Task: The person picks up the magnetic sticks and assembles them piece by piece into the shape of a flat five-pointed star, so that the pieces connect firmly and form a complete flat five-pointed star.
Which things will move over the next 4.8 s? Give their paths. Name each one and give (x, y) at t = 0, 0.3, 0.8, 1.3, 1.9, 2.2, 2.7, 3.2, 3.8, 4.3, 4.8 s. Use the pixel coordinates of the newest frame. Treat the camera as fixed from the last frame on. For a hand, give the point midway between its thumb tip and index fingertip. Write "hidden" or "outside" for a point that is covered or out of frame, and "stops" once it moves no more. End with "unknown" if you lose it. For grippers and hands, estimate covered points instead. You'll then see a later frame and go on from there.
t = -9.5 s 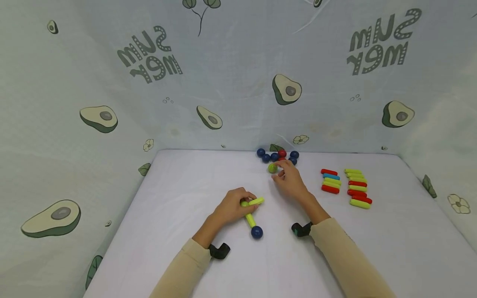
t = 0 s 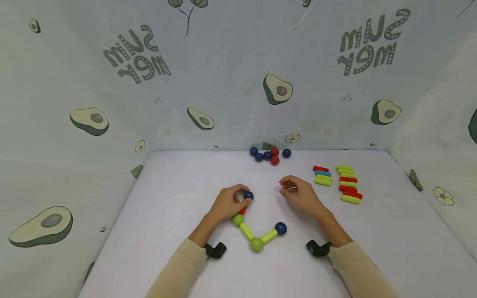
yellow magnetic stick: (269, 237) (269, 237) (266, 237) (266, 239) (265, 239) (265, 239) (265, 239) (265, 245) (267, 254) stops
dark blue magnetic ball: (248, 196) (249, 196) (248, 197) (250, 197) (250, 197) (250, 197) (248, 198) (242, 199) stops
yellow magnetic stick: (323, 182) (323, 183) (322, 184) (316, 191) (286, 195) (272, 196) (262, 198) (256, 198) stops
red magnetic ball: (275, 161) (275, 161) (275, 161) (275, 161) (275, 161) (275, 161) (275, 161) (275, 161) (275, 161) (274, 161) (278, 179)
right hand: (290, 188) (319, 183) (330, 186) (323, 192) (293, 195) (279, 197) (268, 199) (266, 198) (284, 171) (284, 163) (288, 180)

